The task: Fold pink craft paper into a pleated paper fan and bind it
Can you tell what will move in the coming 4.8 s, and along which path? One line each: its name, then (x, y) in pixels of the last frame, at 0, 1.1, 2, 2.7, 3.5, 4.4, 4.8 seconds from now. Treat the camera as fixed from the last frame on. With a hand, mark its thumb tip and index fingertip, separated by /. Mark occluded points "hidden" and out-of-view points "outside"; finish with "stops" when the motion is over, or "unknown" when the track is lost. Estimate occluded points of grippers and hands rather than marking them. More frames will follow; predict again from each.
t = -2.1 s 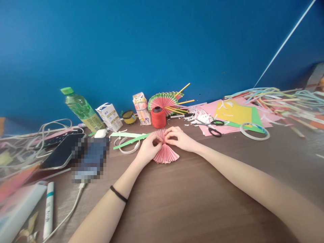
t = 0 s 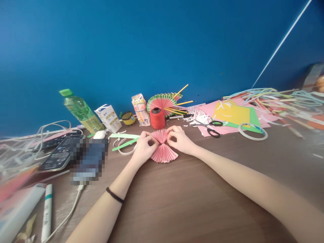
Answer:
black-handled scissors: (209, 127) (209, 127) (209, 127) (209, 127) hidden (207, 122) (199, 123)
right hand: (169, 141)/(171, 144) (166, 139)/(166, 142) (163, 140)/(164, 144) (163, 140)/(163, 142) unknown

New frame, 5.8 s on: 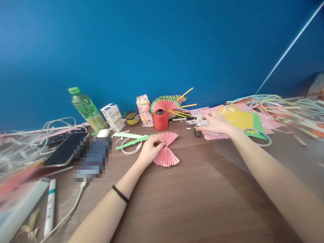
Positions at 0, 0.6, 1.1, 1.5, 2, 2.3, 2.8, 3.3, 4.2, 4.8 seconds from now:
black-handled scissors: (197, 127) (197, 132) (185, 137) (186, 137) (196, 140) (189, 145) (184, 146) (183, 146) stops
left hand: (164, 144)/(164, 147) (165, 145)/(166, 148) (167, 148)/(169, 152) (165, 146)/(167, 149) (164, 144)/(165, 146) stops
right hand: (197, 126)/(202, 121) (198, 135)/(197, 129) (189, 142)/(186, 134) (191, 142)/(185, 134) (200, 143)/(187, 142) (193, 146)/(182, 145) (190, 148)/(180, 147) (188, 150)/(178, 147) (187, 150)/(178, 147) (185, 150)/(177, 147)

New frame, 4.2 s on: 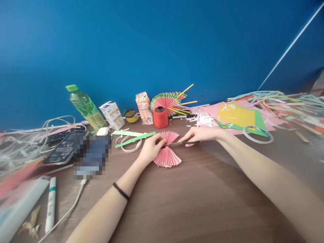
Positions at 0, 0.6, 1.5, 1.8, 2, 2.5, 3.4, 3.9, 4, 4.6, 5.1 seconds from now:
black-handled scissors: (182, 143) (181, 143) (180, 143) (180, 143) (180, 143) (198, 121) (206, 124) stops
left hand: (165, 141)/(165, 144) (165, 140)/(165, 144) (165, 140)/(165, 144) (165, 140)/(165, 144) (164, 139)/(164, 142) (159, 132)/(157, 133) (168, 134)/(164, 133) (165, 132)/(163, 132) (166, 132)/(164, 132) (168, 131)/(167, 131) (161, 127)/(162, 126)
right hand: (187, 147)/(178, 144) (185, 147)/(177, 144) (182, 148)/(174, 145) (183, 148)/(174, 145) (184, 146)/(175, 144) (200, 127)/(195, 124) (172, 132)/(165, 134) (172, 131)/(172, 134) (171, 130)/(171, 134) (168, 134)/(168, 139) (190, 122)/(188, 125)

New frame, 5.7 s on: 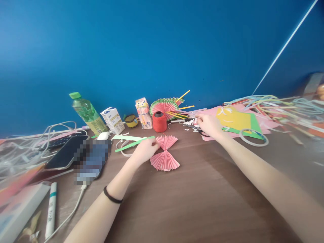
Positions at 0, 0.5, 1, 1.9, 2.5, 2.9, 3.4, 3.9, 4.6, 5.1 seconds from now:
white tape roll: (130, 147) (130, 147) (132, 143) (134, 135) (148, 134) (159, 136) (157, 134) (155, 136) (160, 141) (162, 143)
bright green paper strip: (134, 144) (134, 144) (134, 144) (144, 129) (159, 138) stops
left hand: (159, 146)/(160, 151) (168, 153)/(166, 153) (140, 150)/(137, 149) (133, 127)/(132, 132) (145, 130)/(146, 134) (154, 144)/(160, 137) (160, 144)/(164, 141) (161, 144)/(164, 148) (166, 141)/(168, 144) (170, 142)/(168, 141)
right hand: (199, 119)/(194, 119) (176, 145)/(166, 141) (175, 148)/(170, 149) (177, 141)/(165, 139) (173, 138)/(164, 132) (169, 136)/(166, 135) (172, 133)/(165, 123) (170, 138)/(158, 129) (169, 135)/(166, 131) (170, 136)/(167, 132)

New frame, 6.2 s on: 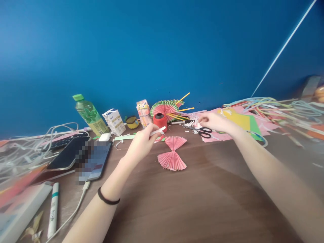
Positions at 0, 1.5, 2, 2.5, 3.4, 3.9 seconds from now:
black-handled scissors: (201, 131) (205, 120) (207, 123) (208, 126) (199, 121) (199, 122)
white tape roll: (156, 134) (153, 135) (153, 136) (153, 138) stops
right hand: (199, 125)/(197, 125) (208, 123)/(206, 119) unknown

